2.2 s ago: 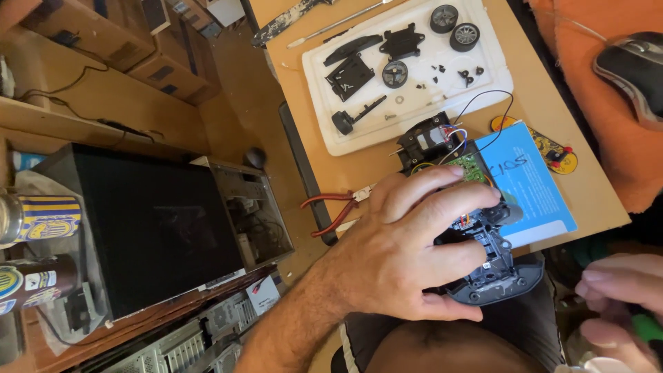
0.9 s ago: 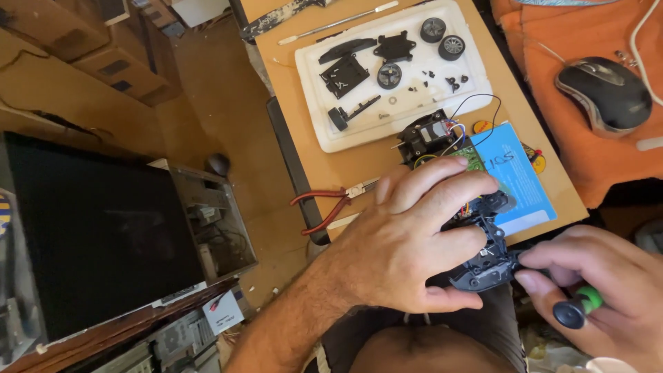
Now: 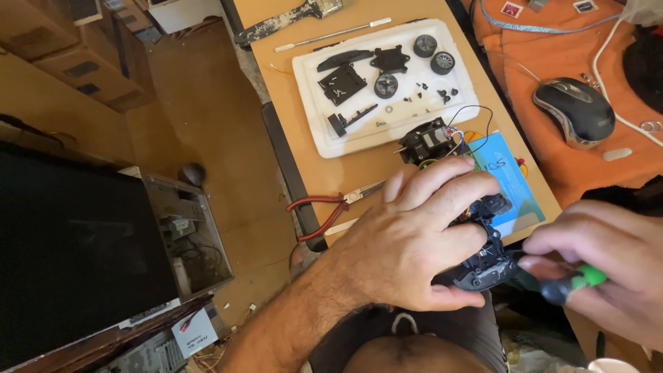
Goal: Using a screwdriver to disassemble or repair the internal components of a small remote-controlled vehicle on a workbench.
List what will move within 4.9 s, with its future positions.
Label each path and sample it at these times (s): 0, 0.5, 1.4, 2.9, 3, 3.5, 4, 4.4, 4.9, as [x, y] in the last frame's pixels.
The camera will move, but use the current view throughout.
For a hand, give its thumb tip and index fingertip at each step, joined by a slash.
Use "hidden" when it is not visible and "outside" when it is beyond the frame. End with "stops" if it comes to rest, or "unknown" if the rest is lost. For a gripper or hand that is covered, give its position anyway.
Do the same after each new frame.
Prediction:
green and black screwdriver: [585, 278] [531, 257] [527, 287] [528, 273] [540, 276] [594, 372] outside outside outside
small metal wire spring: hidden hidden hidden [508, 246] [504, 244] [533, 325] [561, 359] [552, 351] [553, 354]
left hand: [474, 308]/[457, 248] [472, 311]/[462, 247] [473, 309]/[467, 245] [482, 314]/[471, 239] [488, 326]/[482, 237] [525, 311]/[516, 304] [538, 345]/[528, 355] [549, 346]/[529, 364] [554, 350]/[537, 366]
right hand: [523, 265]/[526, 254] [504, 243]/[529, 227] [522, 253]/[510, 237] [509, 262]/[522, 258] [501, 261]/[527, 259] [539, 335]/[550, 324] [568, 369]/[566, 330] [531, 358]/[561, 335] [545, 351]/[559, 340]

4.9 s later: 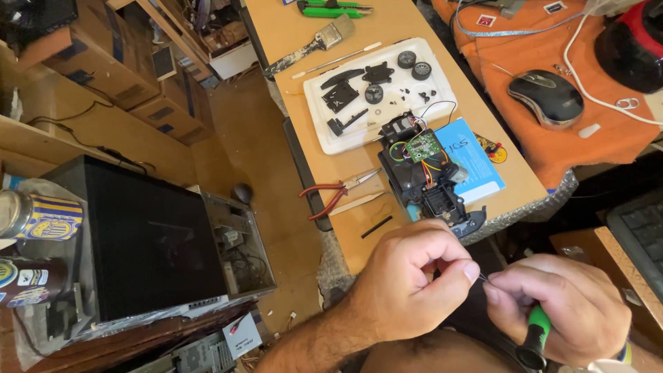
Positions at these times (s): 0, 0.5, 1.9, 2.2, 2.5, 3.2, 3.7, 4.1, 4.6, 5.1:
black RC car chassis with circuit board: [426, 173] [426, 174] [446, 191] [447, 190] [446, 192] [447, 190] [448, 188] [441, 177] [444, 187] [446, 190]
green and black screwdriver: [538, 320] [535, 274] [502, 239] [497, 235] [492, 231] [495, 227] [491, 228] [492, 225] [497, 231] [488, 231]
small metal wire spring: [483, 278] [481, 234] [457, 218] [456, 216] [455, 215] [453, 212] [454, 212] [454, 210] [457, 214] hidden
left hand: [471, 266]/[458, 278] [426, 225]/[415, 201] [426, 265]/[420, 204] [430, 259]/[421, 208] [427, 248]/[420, 209] [438, 244]/[428, 201] [441, 249]/[434, 198] [441, 249]/[432, 179] [443, 253]/[430, 195] [429, 238]/[424, 201]
right hand: [487, 284]/[498, 275] [493, 239]/[494, 238] [463, 224]/[461, 220] [461, 219]/[462, 222] [458, 220]/[464, 232] [459, 209]/[473, 224] [467, 211]/[474, 223] [470, 208]/[480, 224] [474, 209]/[477, 225] [465, 214]/[474, 228]

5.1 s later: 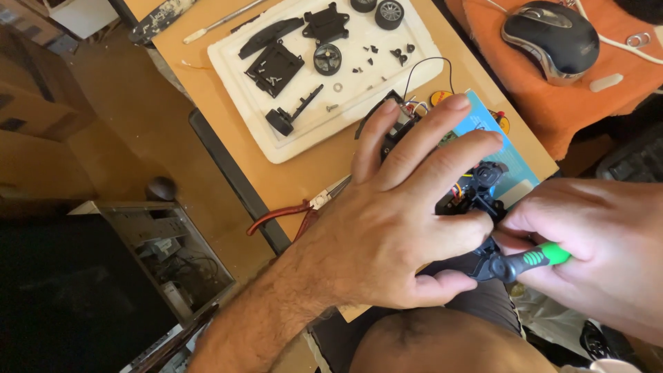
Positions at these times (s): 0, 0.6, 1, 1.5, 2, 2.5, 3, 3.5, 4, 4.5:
black RC car chassis with circuit board: [458, 189] [461, 200] [450, 177] [451, 172] [453, 174] [450, 174] [446, 173] [449, 171] [450, 166] [463, 162]
green and black screwdriver: [545, 255] [567, 237] [568, 250] [588, 273] [589, 269] [588, 265] [584, 276] [572, 300] [582, 284] [567, 247]
left hand: [463, 276]/[459, 236] [466, 273]/[449, 245] [466, 250]/[453, 248] [468, 237]/[444, 247] [470, 235]/[446, 250] [467, 223]/[434, 247] [465, 216]/[435, 249] [470, 240]/[448, 250] [467, 245]/[451, 248] [477, 270]/[468, 235]
right hand: [502, 229]/[521, 251] [505, 232]/[520, 247] [503, 240]/[516, 252] [509, 260]/[488, 235] [510, 261]/[491, 232] [507, 259]/[494, 242] [506, 266]/[492, 246] [511, 271]/[490, 237] [510, 257]/[498, 230] [507, 249]/[533, 243]

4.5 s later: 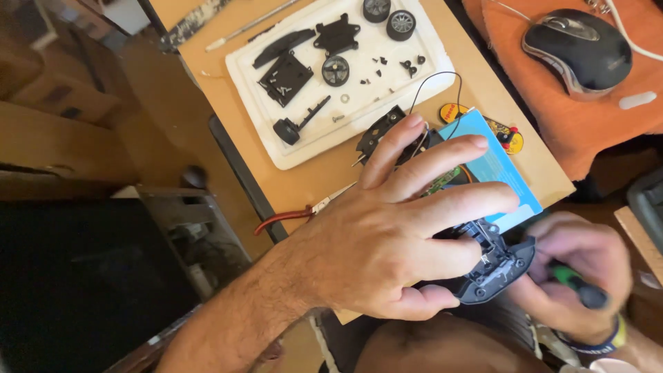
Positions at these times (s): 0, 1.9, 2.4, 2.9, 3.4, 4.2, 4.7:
green and black screwdriver: [568, 277] hidden [612, 266] [593, 265] [575, 264] stops
left hand: [457, 295]/[445, 261] [463, 294]/[451, 262] [464, 291]/[450, 260] [464, 291]/[447, 260] [463, 290]/[452, 259] [460, 284]/[448, 263] [462, 282]/[448, 262]

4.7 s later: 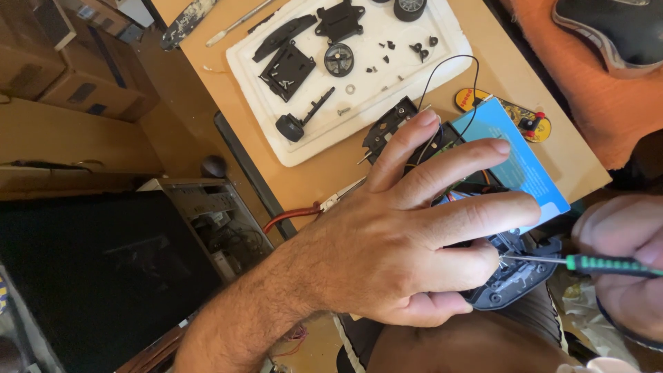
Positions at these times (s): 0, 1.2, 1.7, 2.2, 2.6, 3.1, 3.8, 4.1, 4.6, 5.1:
green and black screwdriver: [611, 265] hidden hidden [578, 305] [553, 308] [634, 293] [612, 275] [640, 287] outside [592, 260]
left hand: [475, 287]/[457, 269] [492, 294]/[471, 269] [476, 280]/[473, 272] [457, 274]/[475, 269] [452, 268]/[466, 275] [469, 302]/[460, 277] [477, 295]/[460, 272] [478, 290]/[466, 269] [481, 291]/[463, 266] [466, 287]/[450, 273]

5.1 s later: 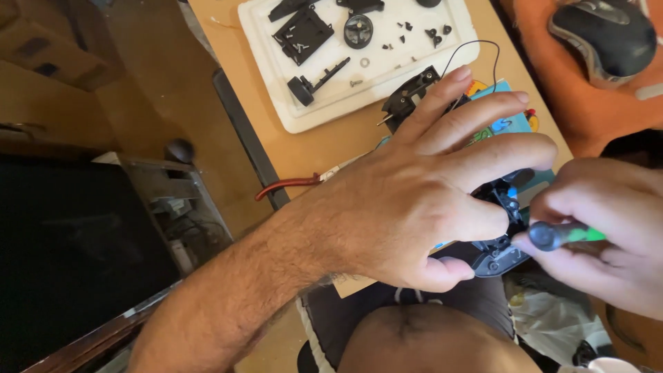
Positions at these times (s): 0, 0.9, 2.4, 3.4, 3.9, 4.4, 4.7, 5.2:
green and black screwdriver: [580, 234] [554, 252] hidden [580, 232] [594, 237] [580, 238] stops
right hand: [518, 237]/[544, 236] [503, 231]/[537, 241] unknown

